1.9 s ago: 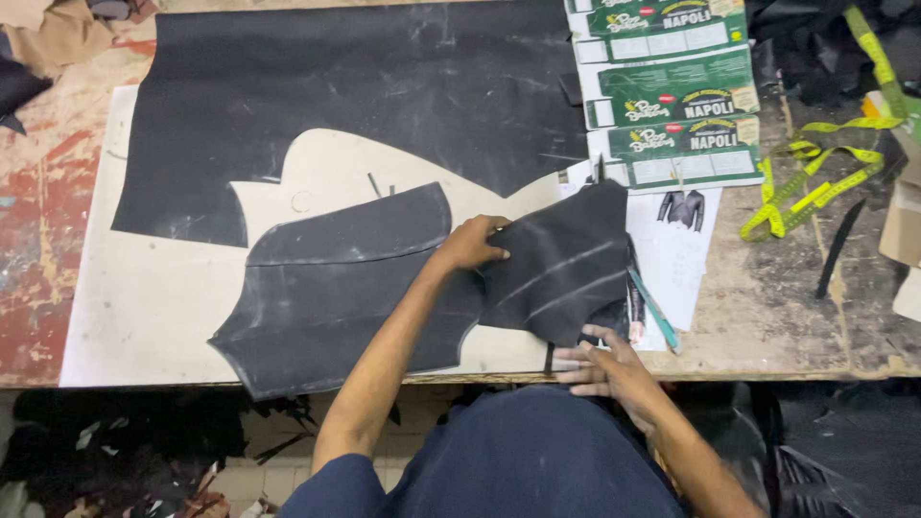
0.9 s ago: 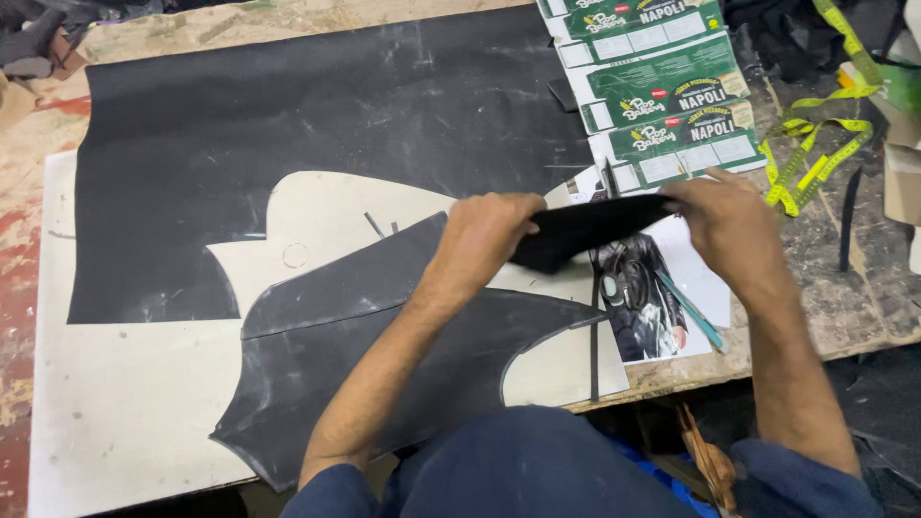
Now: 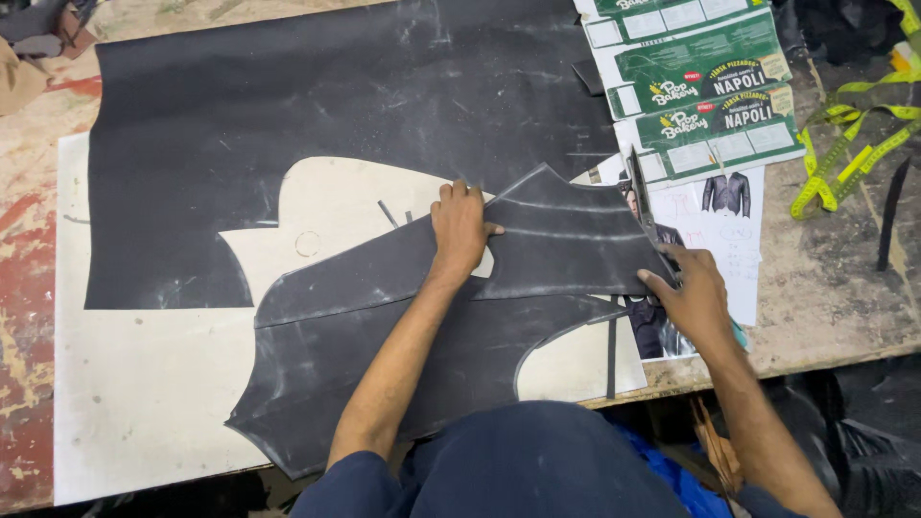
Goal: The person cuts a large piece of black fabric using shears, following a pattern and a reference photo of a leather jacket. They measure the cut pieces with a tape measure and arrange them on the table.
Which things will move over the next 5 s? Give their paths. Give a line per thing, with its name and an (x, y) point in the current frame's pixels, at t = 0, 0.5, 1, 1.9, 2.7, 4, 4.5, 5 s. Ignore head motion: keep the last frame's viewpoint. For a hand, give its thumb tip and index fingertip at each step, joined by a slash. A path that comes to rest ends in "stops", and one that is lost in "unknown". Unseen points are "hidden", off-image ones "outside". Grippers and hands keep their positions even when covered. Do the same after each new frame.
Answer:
black yoke panel with curved chalk lines: (564, 240) (561, 239) (554, 234) (544, 237) (538, 240) (532, 239) (515, 248) (515, 248)
left hand: (498, 228)/(477, 198) (493, 206)/(489, 185) (483, 195)/(485, 179) (468, 193)/(465, 182) (467, 198)/(464, 189) (452, 193)/(447, 176) (377, 316)/(364, 285) (401, 316)/(382, 279)
right hand: (643, 277)/(662, 250) (650, 271)/(644, 256) (639, 287)/(636, 269) (634, 283)/(630, 266) (628, 287)/(625, 268) (625, 289)/(630, 272) (537, 322)/(516, 303) (493, 286)/(477, 270)

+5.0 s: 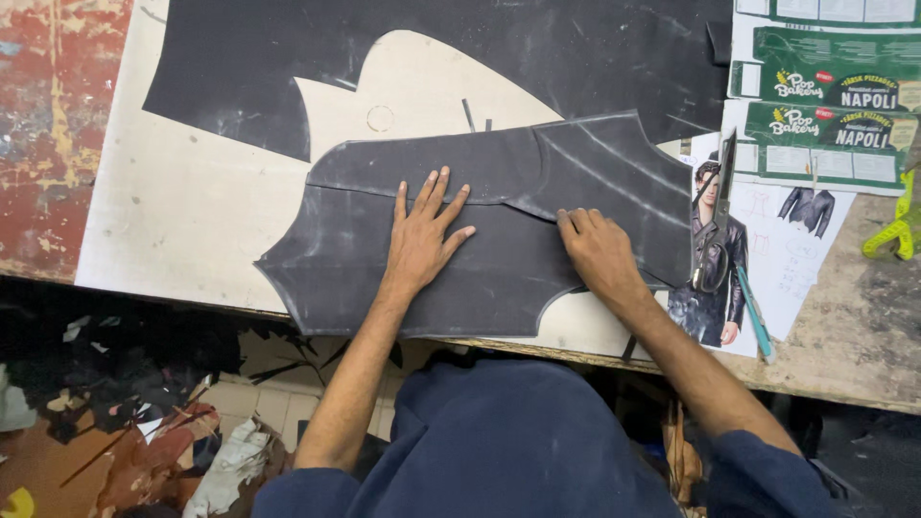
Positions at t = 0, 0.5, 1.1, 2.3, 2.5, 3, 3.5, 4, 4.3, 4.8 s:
yellow tape measure: (895, 227) (895, 227) (895, 227) (895, 227) outside (920, 244) outside (825, 299) (790, 334) (772, 369)
left hand: (474, 233)/(467, 190) (475, 231)/(468, 189) (498, 215)/(504, 205) (495, 393)/(499, 380) (518, 382)/(526, 372) (680, 492)/(699, 487) (671, 438)/(687, 401) (642, 427)/(639, 405) (525, 365)/(533, 375) (493, 237)/(494, 243)
right hand: (574, 232)/(564, 210) (581, 245)/(566, 215) (599, 340)/(592, 317) (898, 293)/(912, 273) outside (916, 201)/outside (918, 198)/outside (829, 362)/(797, 340) (729, 384)/(714, 336) (560, 337)/(576, 299)

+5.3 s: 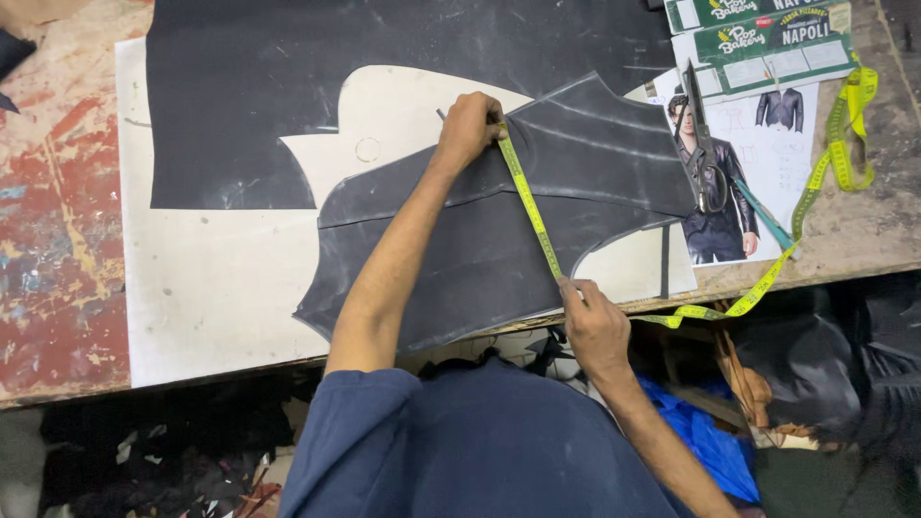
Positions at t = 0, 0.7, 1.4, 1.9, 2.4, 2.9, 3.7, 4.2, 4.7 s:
yellow tape measure: (770, 278) (758, 267) (758, 288) (749, 289) (747, 288) (754, 281) stops
left hand: (500, 133)/(499, 126) (492, 144)/(494, 133) (506, 169)/(506, 139) (516, 156)/(521, 156) (503, 149)/(502, 134) (515, 174)/(509, 154) (522, 183)/(506, 156) stops
right hand: (565, 296)/(561, 279) (563, 300)/(557, 281) (576, 293)/(573, 303) (569, 297)/(569, 308) (567, 305)/(570, 317) stops

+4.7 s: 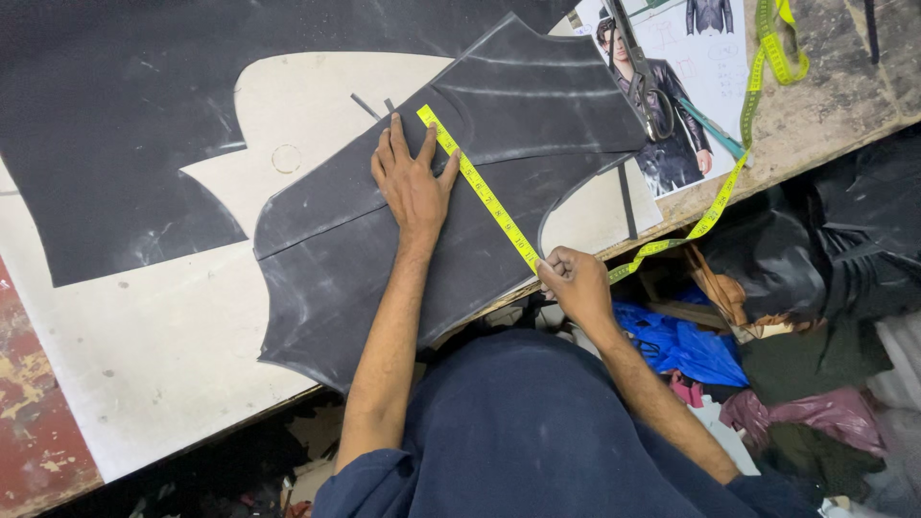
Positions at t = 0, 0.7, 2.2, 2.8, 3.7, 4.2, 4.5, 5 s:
long narrow black side panel: (424, 309) (424, 309) (424, 309) (448, 263) (443, 258) (534, 159) (480, 118) (516, 101)
yellow tape measure: (717, 209) (716, 204) (722, 188) (763, 109) stops
left hand: (457, 153)/(430, 128) (455, 154)/(428, 129) (417, 152)/(398, 111) (447, 267)/(428, 225) (453, 283)/(431, 201) (474, 239)/(458, 223) (483, 185)/(464, 167) (523, 155)/(496, 145)
right hand: (538, 264)/(543, 276) (538, 270)/(531, 251) (583, 226)/(566, 205) (535, 223)/(521, 190) (517, 227)/(514, 199) (573, 10)/outside (525, 90)/(506, 38) (549, 164)/(530, 144)

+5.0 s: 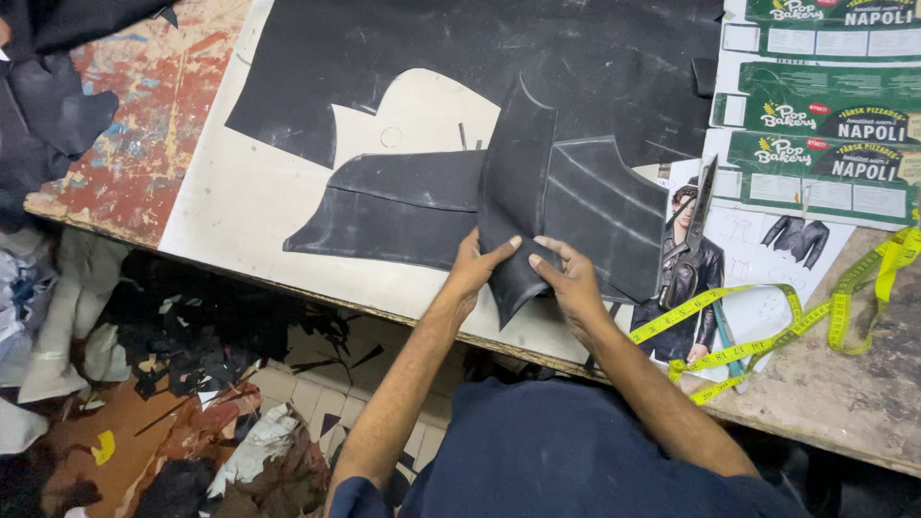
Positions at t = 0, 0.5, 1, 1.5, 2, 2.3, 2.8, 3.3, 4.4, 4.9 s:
long narrow black side panel: (514, 194) (438, 282) (284, 287) (275, 258) (272, 254) (294, 250) (208, 233) (226, 229) (260, 222) (248, 231)
large metal shears: (691, 245) (691, 245) (691, 245) (691, 245) (691, 245) (691, 245) (691, 245) (691, 245) hidden (470, 300)
left hand: (515, 241)/(509, 226) (389, 216)/(393, 204) (193, 244)/(185, 238) (212, 203)/(165, 195) (196, 200)/(165, 190) (211, 201)/(164, 211) (272, 281)/(235, 268) (277, 269)/(256, 261) (314, 258)/(293, 248) (315, 277)/(293, 263)
right hand: (532, 259)/(536, 240) (497, 363)/(477, 349) (357, 306)/(348, 302) (323, 298)/(320, 285) (317, 303)/(319, 287) (353, 333)/(350, 304) (481, 347)/(473, 326) (694, 301)/(702, 281) (718, 269)/(748, 276) (520, 323)/(538, 349)

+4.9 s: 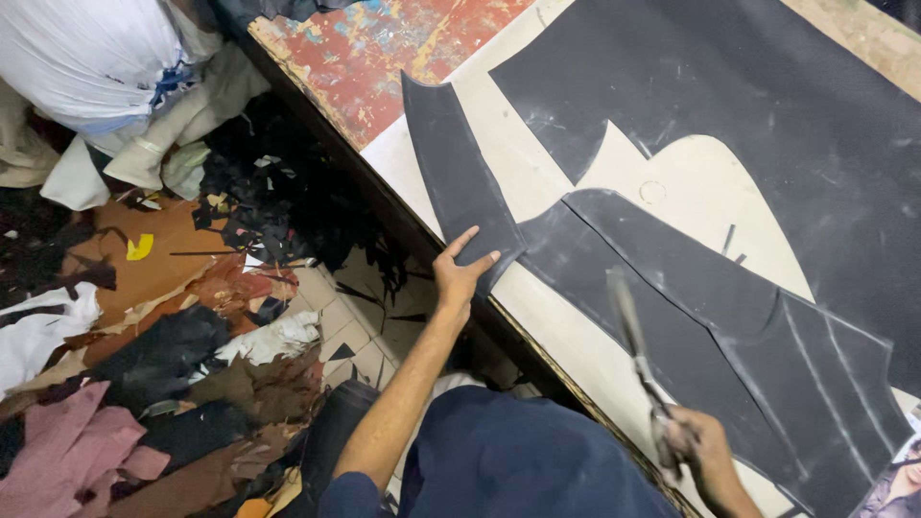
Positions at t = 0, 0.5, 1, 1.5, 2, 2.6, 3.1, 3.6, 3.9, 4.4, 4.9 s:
long narrow black side panel: (458, 177) (441, 169) (441, 155) (443, 158) (430, 158) (447, 186) stops
large metal shears: (645, 374) (536, 301) (530, 284) (524, 264) (507, 241) (506, 247) (491, 205) (482, 190) (478, 184) (467, 159) (461, 152)
left hand: (497, 258)/(478, 229) (484, 259)/(466, 228) (482, 250)/(465, 221) (482, 251)/(467, 222) (475, 245)/(461, 218) (438, 109)/(425, 77) (430, 109)/(422, 75) stops
right hand: (676, 422)/(669, 449) (543, 330)/(549, 346) (535, 317)/(542, 332) (527, 291)/(537, 311) (501, 263)/(506, 278) (503, 275)/(519, 292) (483, 232)/(507, 253) (475, 213)/(497, 239) (465, 204)/(488, 226) (453, 174)/(479, 201) (446, 164)/(472, 191)

